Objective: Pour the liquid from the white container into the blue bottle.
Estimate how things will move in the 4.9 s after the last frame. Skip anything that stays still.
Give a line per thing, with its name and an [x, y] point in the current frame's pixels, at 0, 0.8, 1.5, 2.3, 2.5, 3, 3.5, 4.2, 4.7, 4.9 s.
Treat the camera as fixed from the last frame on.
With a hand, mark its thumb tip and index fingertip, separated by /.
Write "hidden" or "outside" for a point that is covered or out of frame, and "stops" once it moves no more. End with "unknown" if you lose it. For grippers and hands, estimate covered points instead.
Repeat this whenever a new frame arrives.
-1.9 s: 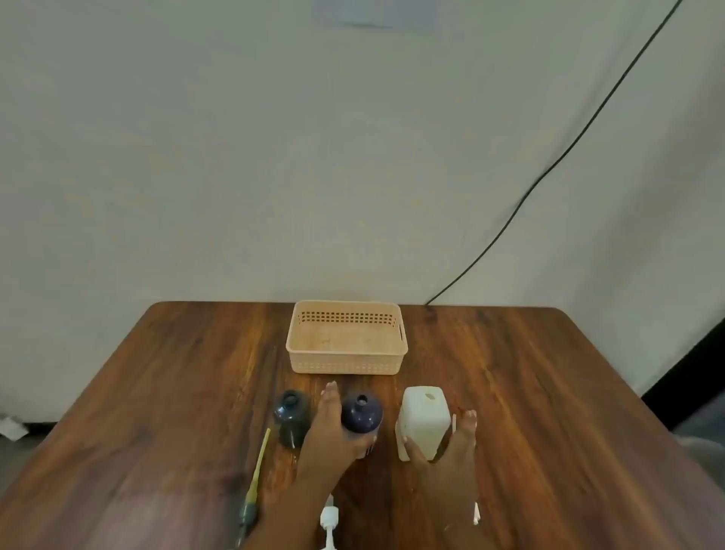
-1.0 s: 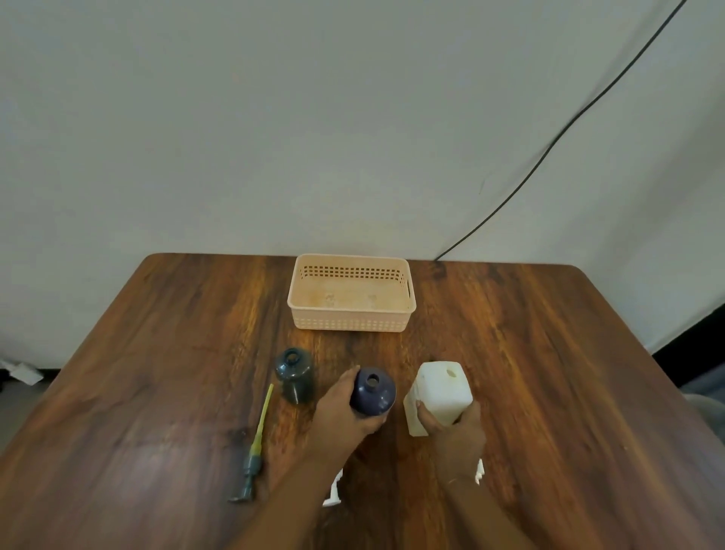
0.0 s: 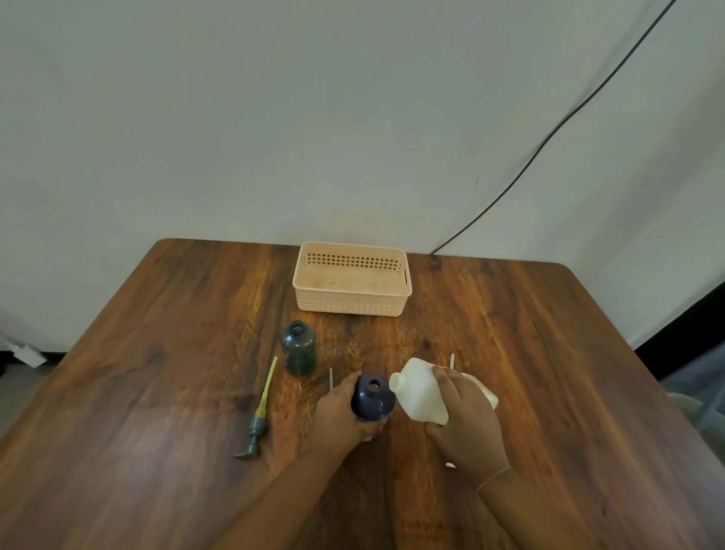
blue bottle: [373, 404] [374, 404] [373, 403] [373, 403] [373, 403] [373, 404] [373, 403] [373, 402] [371, 387] [371, 387]
white square container: [436, 394] [435, 374] [432, 370] [431, 370] [431, 371] [430, 372] [429, 370] [438, 363] [450, 376] [452, 376]
left hand: [385, 421]/[361, 372] [384, 421]/[363, 372] [384, 422]/[366, 374] [385, 422]/[365, 374] [384, 422]/[365, 374] [385, 423]/[366, 374] [385, 424]/[368, 378] [386, 423]/[364, 372] [385, 404]/[361, 357] [384, 405]/[361, 358]
right hand: [418, 427]/[434, 374] [423, 412]/[417, 364] [425, 414]/[416, 363] [427, 410]/[416, 362] [426, 411]/[416, 362] [428, 408]/[416, 361] [427, 408]/[415, 359] [413, 387]/[452, 366] [420, 395]/[464, 386] [419, 397]/[465, 386]

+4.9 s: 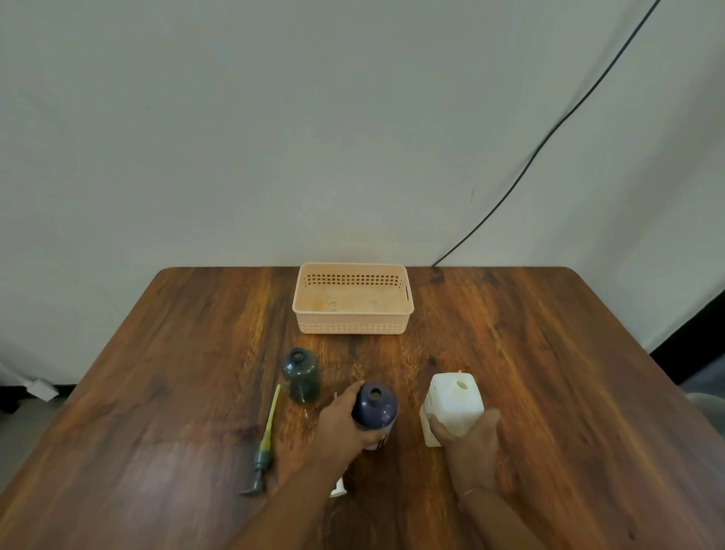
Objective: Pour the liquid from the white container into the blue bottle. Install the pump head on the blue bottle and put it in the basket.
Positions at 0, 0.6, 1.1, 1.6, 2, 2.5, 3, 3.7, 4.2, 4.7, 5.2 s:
blue bottle: [375, 413] [373, 415] [373, 415] [376, 413] [376, 413] [370, 415] [372, 415] [371, 414] [376, 411] [371, 302] [362, 279]
white pump head with short tube: [339, 488] [336, 453] [320, 445] [420, 385] [398, 383] [376, 387] [377, 391] [373, 390] [375, 391] [374, 280] [365, 260]
left hand: [390, 432]/[364, 382] [293, 453]/[306, 436] [290, 463]/[293, 431] [375, 429]/[351, 380] [386, 429]/[356, 370] [382, 425]/[364, 371] [380, 424]/[362, 372] [378, 424]/[368, 379] [368, 417]/[356, 371] [356, 316]/[360, 293] [348, 287]/[360, 273]
right hand: [425, 421]/[473, 406] [336, 512]/[323, 490] [321, 485]/[305, 461] [410, 403]/[413, 367] [394, 394]/[396, 377] [370, 397]/[376, 390] [374, 410]/[378, 392] [362, 404]/[370, 388] [356, 421]/[386, 391] [356, 309]/[377, 290] [349, 283]/[365, 269]

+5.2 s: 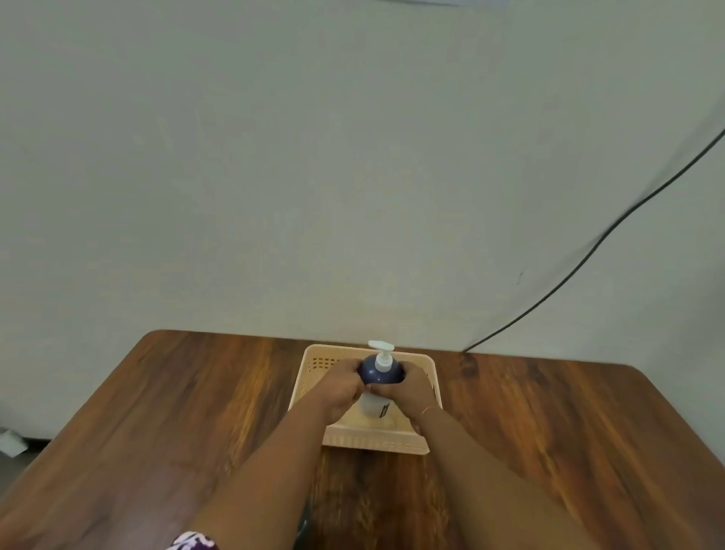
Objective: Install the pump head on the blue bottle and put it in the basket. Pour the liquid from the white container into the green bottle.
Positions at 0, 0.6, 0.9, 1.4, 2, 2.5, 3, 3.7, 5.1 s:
green bottle: [304, 524] [304, 524] [304, 524] [304, 524] outside outside outside outside outside
left hand: [361, 396]/[377, 374] [356, 400]/[368, 375] [347, 385]/[344, 364] [245, 451]/[268, 460] [263, 512]/[296, 519] outside outside outside outside
right hand: [363, 388]/[384, 366] [356, 390]/[377, 369] [360, 388]/[397, 360] outside/[326, 484] outside/[304, 532] outside outside outside outside

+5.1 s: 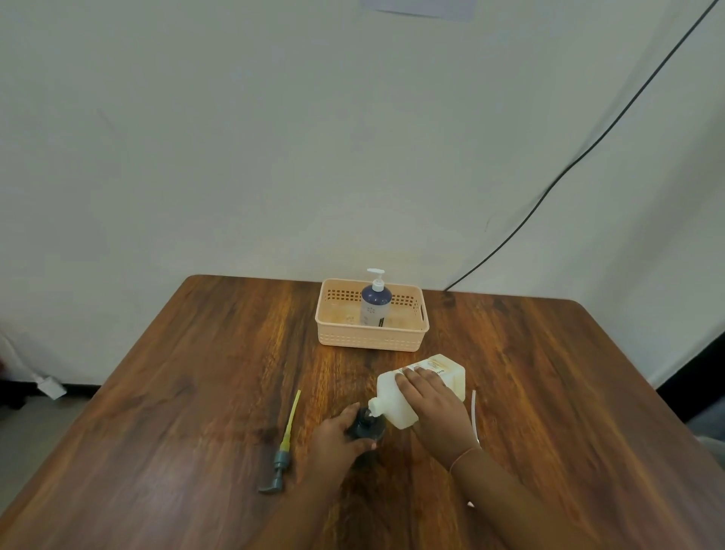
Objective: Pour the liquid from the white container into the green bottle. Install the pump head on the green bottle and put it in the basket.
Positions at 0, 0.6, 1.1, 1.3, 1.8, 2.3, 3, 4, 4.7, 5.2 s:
white square container: [420, 390] [420, 388] [421, 387] [421, 388] [422, 387] [419, 387] [419, 386] [433, 400] [454, 419] [454, 419]
green bottle: [366, 433] [366, 433] [366, 433] [367, 433] [367, 432] [366, 432] [366, 432] [363, 429] [354, 420] [355, 421]
green pump head with yellow tube: [284, 450] [284, 450] [284, 450] [284, 450] [284, 450] [284, 450] [284, 450] [284, 450] [284, 450] [299, 421]
left hand: [372, 442]/[355, 402] [373, 444]/[356, 402] [372, 444]/[355, 402] [373, 444]/[355, 402] [372, 443]/[354, 401] [372, 444]/[355, 402] [371, 445]/[356, 402] [367, 436]/[349, 396] [355, 422]/[334, 387] unknown
right hand: [408, 439]/[397, 385] [410, 445]/[397, 387] [411, 437]/[398, 385] [411, 443]/[398, 387] [413, 440]/[400, 386] [413, 445]/[397, 388] [413, 443]/[396, 387] [414, 416]/[451, 391] [397, 433]/[468, 398] unknown

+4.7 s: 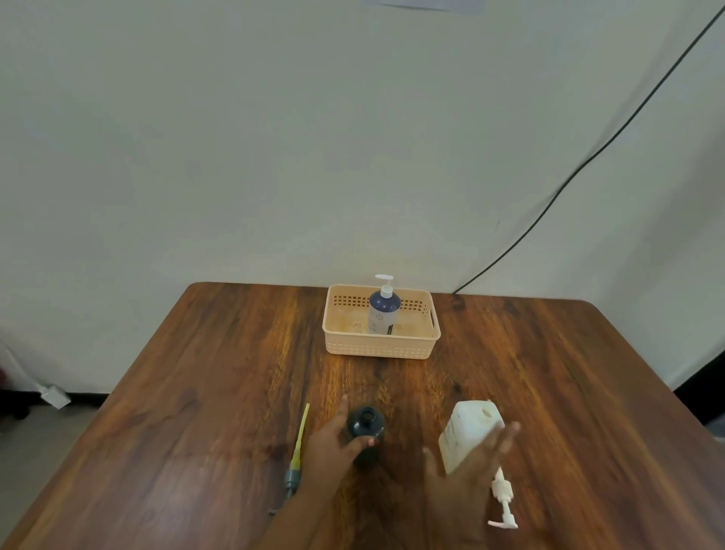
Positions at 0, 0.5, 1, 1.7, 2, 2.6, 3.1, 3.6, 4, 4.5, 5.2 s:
green bottle: [366, 434] [367, 436] [367, 434] [368, 431] [366, 433] [366, 434] [366, 434] [367, 432] [363, 372] [351, 310] [350, 314]
green pump head with yellow tube: [294, 467] [308, 439] [322, 408] [396, 383] [376, 399] [375, 404] [372, 409] [371, 403] [363, 343] [352, 285] [350, 288]

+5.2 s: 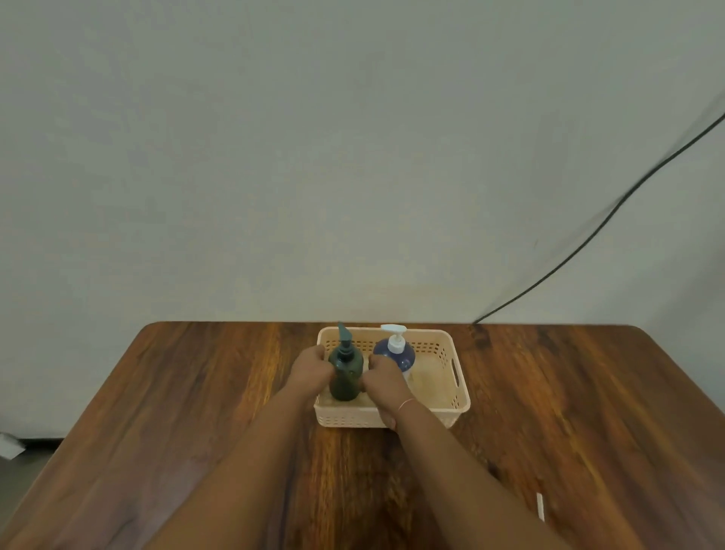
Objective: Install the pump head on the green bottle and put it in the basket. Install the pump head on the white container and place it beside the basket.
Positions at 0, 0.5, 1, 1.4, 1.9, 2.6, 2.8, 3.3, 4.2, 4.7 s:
white pump head with long tube: [540, 507] [540, 507] outside outside outside outside outside outside outside [557, 549]
left hand: [331, 372]/[339, 361] outside/[476, 518] outside/[513, 524] outside/[504, 519] outside/[499, 513] outside/[523, 548] outside outside/[508, 514] outside/[518, 533] outside/[527, 527]
right hand: [358, 381]/[355, 362] outside/[555, 547] outside outside outside outside/[540, 546] outside/[530, 531] outside outside outside/[540, 545]

